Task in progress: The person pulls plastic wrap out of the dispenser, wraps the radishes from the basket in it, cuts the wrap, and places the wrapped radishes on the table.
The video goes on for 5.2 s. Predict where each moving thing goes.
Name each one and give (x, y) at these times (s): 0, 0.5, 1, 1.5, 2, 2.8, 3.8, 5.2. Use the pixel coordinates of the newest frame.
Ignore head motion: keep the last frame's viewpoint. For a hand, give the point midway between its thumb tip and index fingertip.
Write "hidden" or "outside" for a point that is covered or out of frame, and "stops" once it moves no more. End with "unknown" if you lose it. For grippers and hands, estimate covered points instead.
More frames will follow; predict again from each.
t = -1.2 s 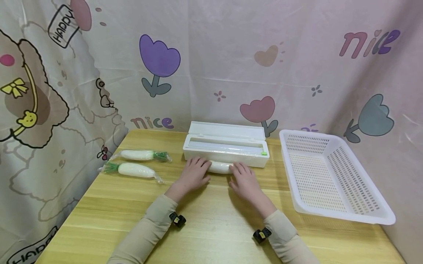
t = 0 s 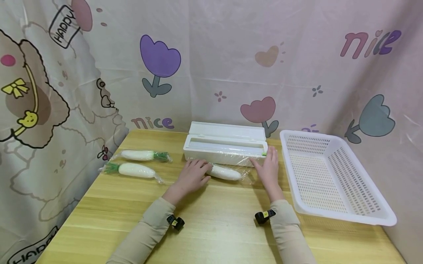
left hand: (207, 172) (223, 161) (245, 153) (260, 154) (261, 154) (254, 154) (243, 152) (213, 150)

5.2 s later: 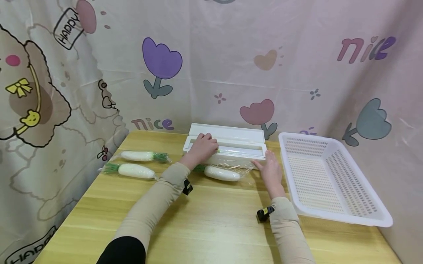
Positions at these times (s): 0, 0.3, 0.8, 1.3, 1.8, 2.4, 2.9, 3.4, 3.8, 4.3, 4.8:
clear plastic wrap sheet: (222, 166) (222, 166) (222, 166) (222, 166) (222, 166) (222, 166) (222, 166) (222, 159) stops
left hand: (213, 151) (206, 150) (198, 149) (190, 148) (187, 148) (179, 147) (180, 147) (188, 148) (191, 150) (191, 151) (190, 153)

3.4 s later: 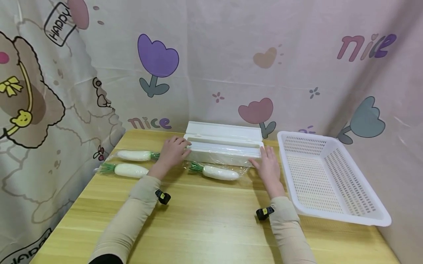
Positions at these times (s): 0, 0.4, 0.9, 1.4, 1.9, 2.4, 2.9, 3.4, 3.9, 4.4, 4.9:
white radish with green leaves: (217, 173) (217, 173) (217, 173) (217, 173) (217, 173) (217, 174) (217, 176) (215, 182) (215, 179) (216, 178) (219, 175)
clear plastic wrap sheet: (220, 164) (221, 163) (220, 164) (221, 165) (220, 171) (219, 175) (219, 177) (217, 182) (217, 179) (217, 178) (220, 175)
left hand: (186, 148) (189, 149) (188, 151) (188, 153) (184, 166) (182, 176) (184, 177) (187, 173) (190, 176) (189, 175) (189, 169)
right hand: (252, 154) (248, 156) (249, 158) (251, 160) (250, 174) (246, 187) (244, 191) (238, 184) (234, 188) (237, 188) (242, 185)

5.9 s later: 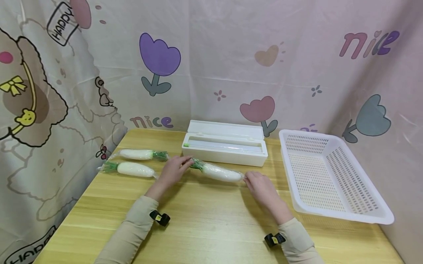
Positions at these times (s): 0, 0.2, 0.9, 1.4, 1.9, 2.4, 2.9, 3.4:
white radish with green leaves: (219, 173) (219, 174) (208, 174) (191, 176) (165, 182) (143, 186) (134, 189) hidden
clear plastic wrap sheet: (219, 173) (219, 174) (209, 174) (191, 176) (166, 182) (145, 186) (135, 189) hidden
left hand: (189, 160) (189, 164) (176, 173) (158, 174) (131, 180) (111, 184) (102, 186) unknown
right hand: (242, 181) (242, 181) (232, 182) (215, 185) (191, 192) (170, 196) (159, 196) unknown

